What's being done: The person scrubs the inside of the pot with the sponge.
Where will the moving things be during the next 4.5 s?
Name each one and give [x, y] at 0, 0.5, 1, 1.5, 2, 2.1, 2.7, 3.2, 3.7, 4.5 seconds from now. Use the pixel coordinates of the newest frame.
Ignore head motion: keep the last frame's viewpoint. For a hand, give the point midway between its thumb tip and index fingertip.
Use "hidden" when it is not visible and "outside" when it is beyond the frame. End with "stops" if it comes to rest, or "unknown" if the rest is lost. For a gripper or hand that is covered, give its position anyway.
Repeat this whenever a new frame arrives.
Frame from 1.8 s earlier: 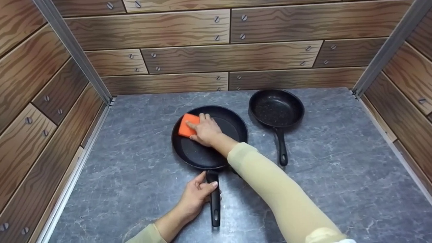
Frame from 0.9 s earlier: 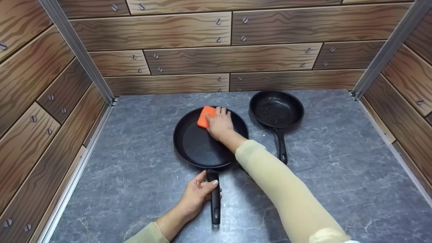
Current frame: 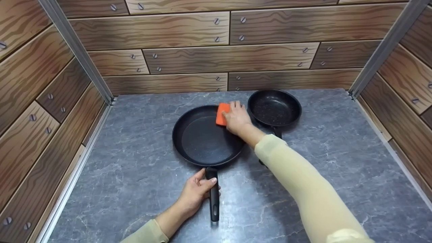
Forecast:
orange sponge: [225, 115] [229, 116] [233, 119] [235, 124] [236, 128] [236, 129] [236, 133] [235, 139] [231, 145] [215, 153]
right hand: [232, 121] [237, 124] [243, 128] [246, 131] [244, 136] [244, 137] [244, 141] [243, 146] [240, 151] [224, 159]

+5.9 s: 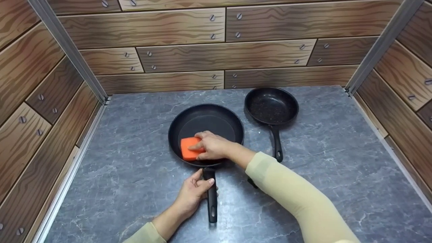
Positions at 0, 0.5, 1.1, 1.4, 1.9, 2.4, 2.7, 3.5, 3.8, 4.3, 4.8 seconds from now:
orange sponge: [192, 148] [188, 145] [186, 141] [185, 136] [191, 127] [202, 122] [206, 121] [215, 123] [216, 125] [219, 129] [220, 135]
right hand: [200, 156] [195, 153] [192, 148] [192, 144] [197, 134] [206, 129] [210, 128] [220, 131] [221, 133] [224, 137] [226, 144]

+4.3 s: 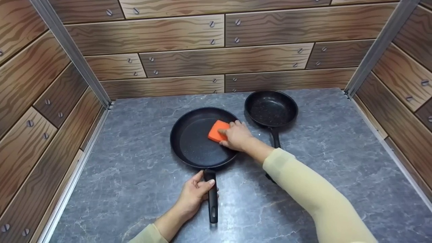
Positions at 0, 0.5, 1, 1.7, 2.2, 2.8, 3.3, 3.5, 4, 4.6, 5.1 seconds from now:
orange sponge: [219, 132] [220, 138] [219, 143] [213, 149] [204, 152] [196, 149] [193, 143] [194, 140] [205, 133] [218, 134] [218, 141]
right hand: [225, 140] [227, 146] [225, 152] [219, 158] [211, 160] [202, 156] [200, 151] [201, 147] [211, 141] [224, 142] [225, 149]

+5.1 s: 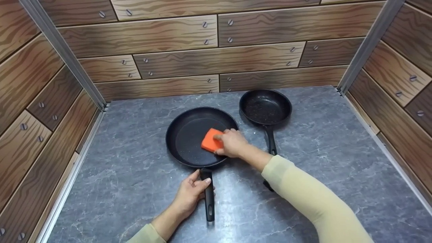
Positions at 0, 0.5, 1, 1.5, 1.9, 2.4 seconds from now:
orange sponge: [213, 140] [211, 146] [219, 130] [251, 123] [274, 123] [292, 130]
right hand: [221, 148] [219, 152] [227, 137] [257, 131] [280, 131] [297, 137]

